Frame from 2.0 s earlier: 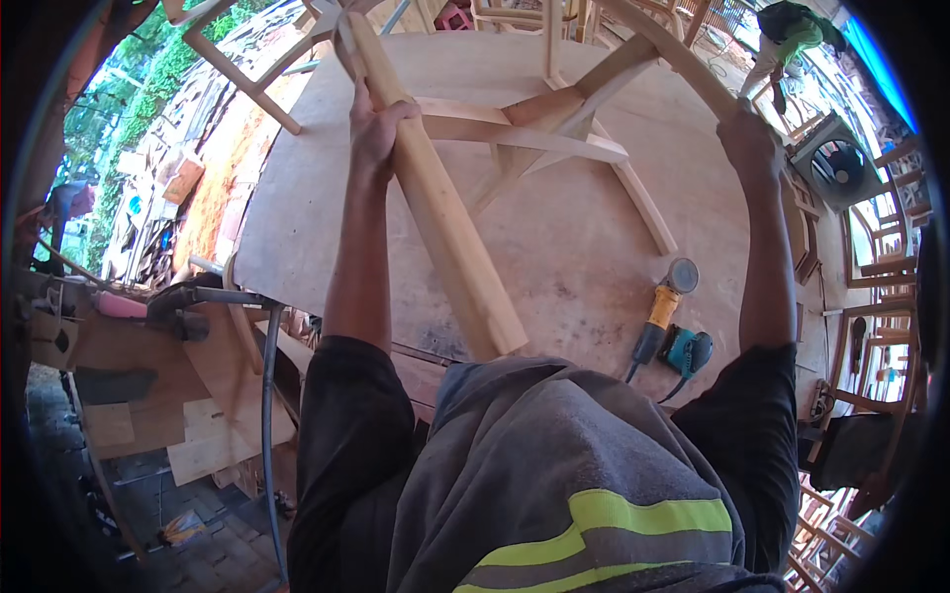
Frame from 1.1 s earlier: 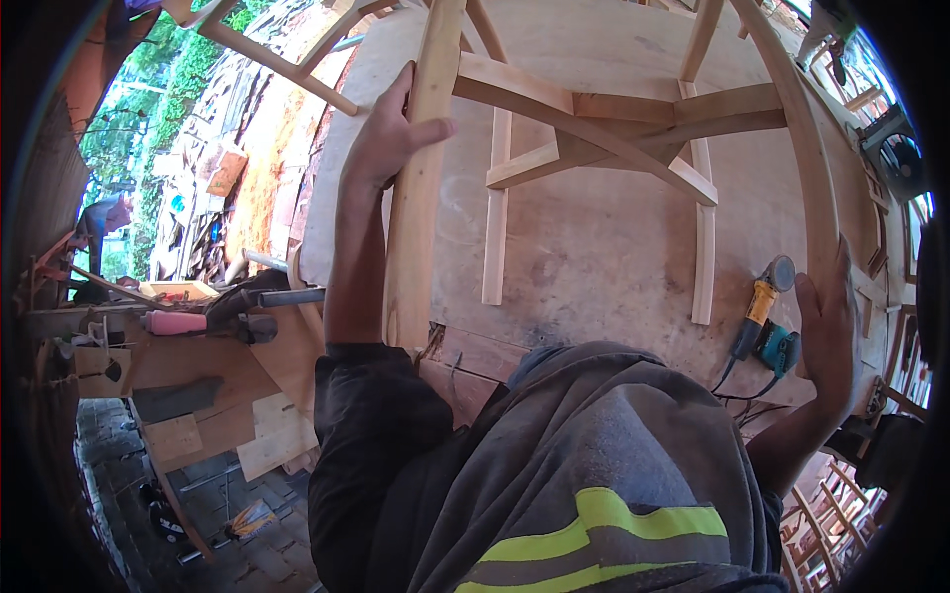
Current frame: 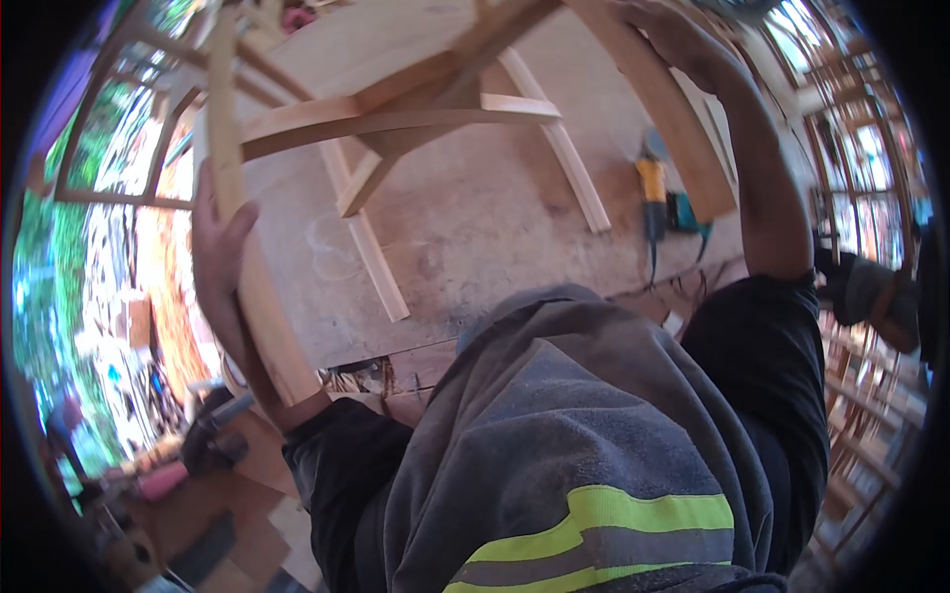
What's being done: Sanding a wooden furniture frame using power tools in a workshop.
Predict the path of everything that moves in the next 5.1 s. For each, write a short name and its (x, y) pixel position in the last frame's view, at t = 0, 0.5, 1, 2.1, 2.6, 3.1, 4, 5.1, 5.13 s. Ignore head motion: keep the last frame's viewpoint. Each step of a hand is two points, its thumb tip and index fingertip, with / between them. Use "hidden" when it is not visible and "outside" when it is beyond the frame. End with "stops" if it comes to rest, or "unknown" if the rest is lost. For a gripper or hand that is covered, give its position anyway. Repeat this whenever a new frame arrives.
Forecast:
wooden chair frame with cross brace: (408, 111) (422, 124) stops
yellow angle grinder: (652, 184) (652, 184) (644, 171) (693, 280) (650, 252) (527, 265) (511, 267) (513, 257) (513, 258)
round sanding disc: (655, 144) (655, 144) (648, 141) (752, 297) (701, 256) (563, 245) (551, 255) (540, 236) (541, 236)
left hand: (254, 207)/(221, 160) (323, 278)/(327, 265) (528, 354)/(509, 335) (640, 329)/(650, 285) (598, 303)/(606, 266) (505, 307)/(500, 282) (488, 304)/(484, 274) (511, 278)/(503, 253) (511, 278)/(503, 254)
right hand: (639, 34)/(626, 11) (708, 222)/(711, 216) (630, 181)/(651, 167) (692, 285)/(690, 265) (636, 256)/(634, 238) (555, 288)/(557, 284) (556, 242)/(557, 233) (548, 221)/(548, 207) (548, 222)/(549, 208)

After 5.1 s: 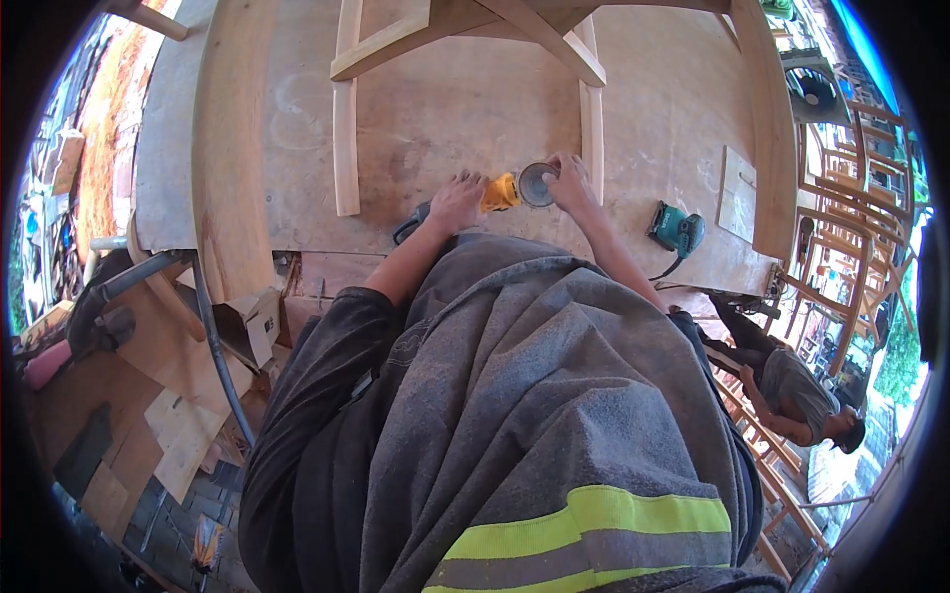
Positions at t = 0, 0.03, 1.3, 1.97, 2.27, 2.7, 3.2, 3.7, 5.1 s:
yellow angle grinder: (497, 193) (497, 193) (501, 196) (501, 194) (501, 195) (502, 197) (502, 196) (503, 194) (477, 187)
round sanding disc: (537, 184) (538, 184) (541, 191) (535, 188) (535, 189) (535, 196) (543, 189) (543, 186) (645, 313)
left hand: (483, 213)/(485, 184) (483, 213)/(485, 184) (484, 208)/(487, 185) (484, 213)/(488, 185) (483, 212)/(487, 186) (483, 209)/(486, 188) (480, 211)/(486, 189) (481, 210)/(486, 188) (513, 154)/(510, 151)
right hand: (548, 172)/(554, 160) (548, 173)/(555, 160) (532, 188)/(530, 169) (536, 198)/(531, 168) (542, 209)/(533, 166) (541, 219)/(537, 175) (551, 194)/(556, 169) (544, 183)/(558, 200) (642, 336)/(648, 335)

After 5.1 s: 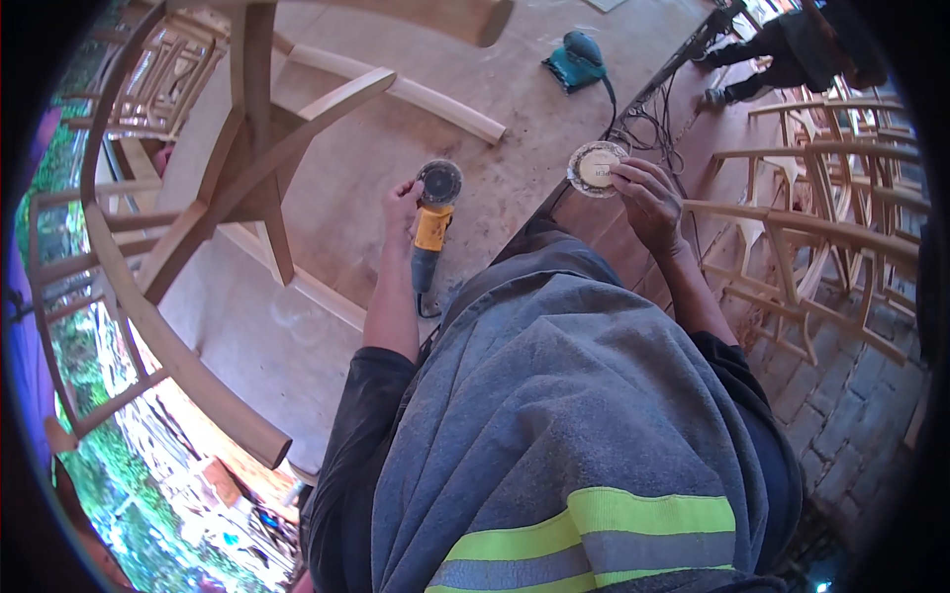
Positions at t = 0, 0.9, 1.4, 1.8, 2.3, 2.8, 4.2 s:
yellow angle grinder: (432, 225) (420, 235) (428, 232) (420, 248) hidden hidden (480, 203)
left hand: (420, 181)/(419, 180) (406, 190)/(404, 192) (406, 197)/(398, 200) (448, 187)/(415, 183) unknown
right hand: (622, 185)/(620, 180) (643, 219)/(644, 216) (645, 72)/(654, 63) (612, 65)/(631, 59) (604, 77)/(619, 70) (612, 65)/(631, 60) (612, 59)/(631, 57)

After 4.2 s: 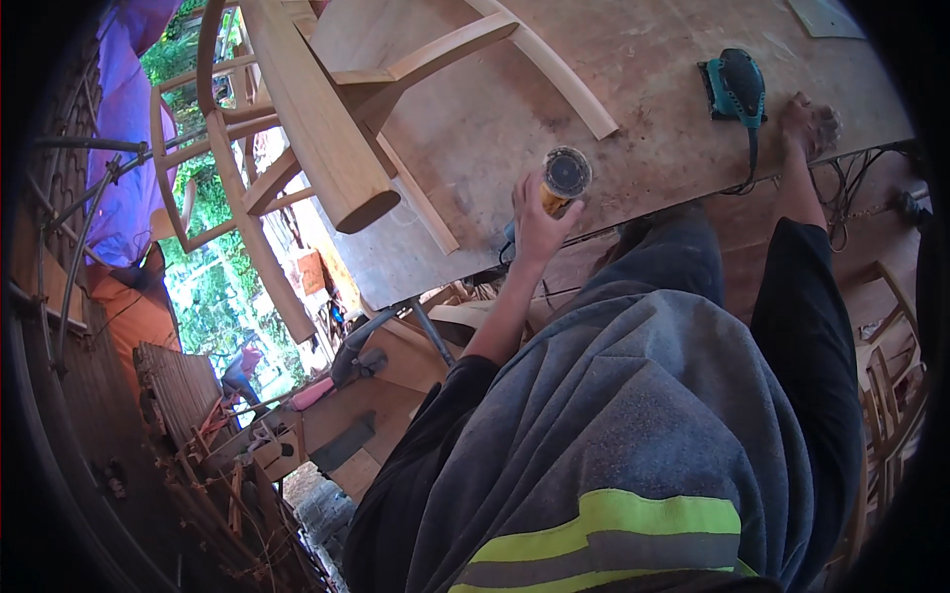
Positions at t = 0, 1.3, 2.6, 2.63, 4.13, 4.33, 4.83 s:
wooden chair frame with cross brace: (349, 107) (349, 107) (352, 108) (352, 108) (410, 65) stops
left hand: (580, 211)/(550, 175) (486, 388)/(490, 395) (304, 291)/(280, 287) (303, 291)/(278, 287) (249, 149)/(234, 156) (259, 151)/(238, 153) (257, 157)/(259, 155)
right hand: (806, 97)/(830, 109) (779, 83)/(791, 89) (344, 198)/(292, 164) (349, 200)/(296, 170) (299, 1)/outside (295, 6)/outside outside

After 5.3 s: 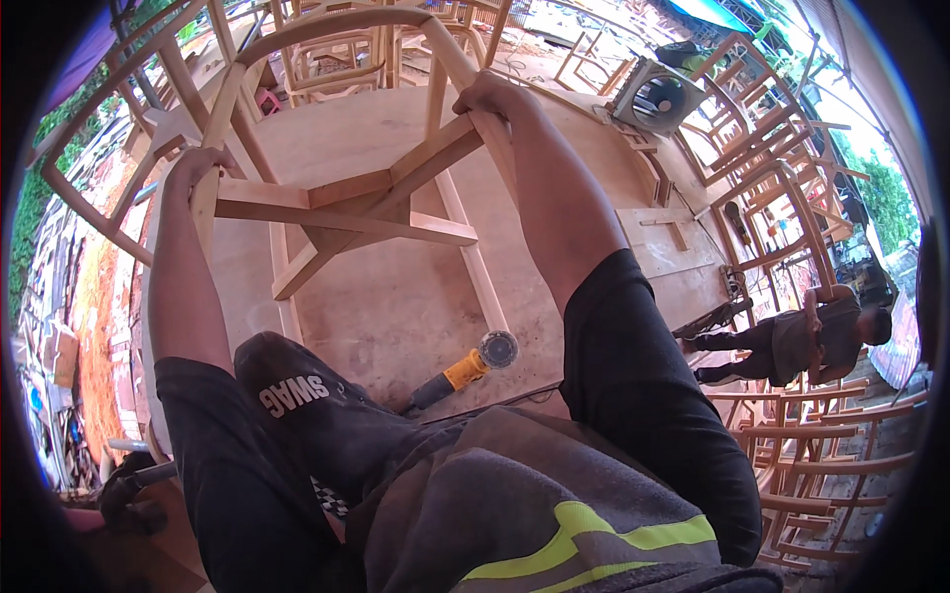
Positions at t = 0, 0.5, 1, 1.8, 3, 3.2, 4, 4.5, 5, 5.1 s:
left hand: (229, 162)/(221, 165) (229, 160)/(222, 164) (230, 161)/(221, 164) (230, 154)/(221, 162) (233, 152)/(227, 153) (229, 163)/(226, 160) (231, 144)/(218, 158) (226, 158)/(216, 165) (226, 136)/(215, 156) (227, 145)/(216, 160)

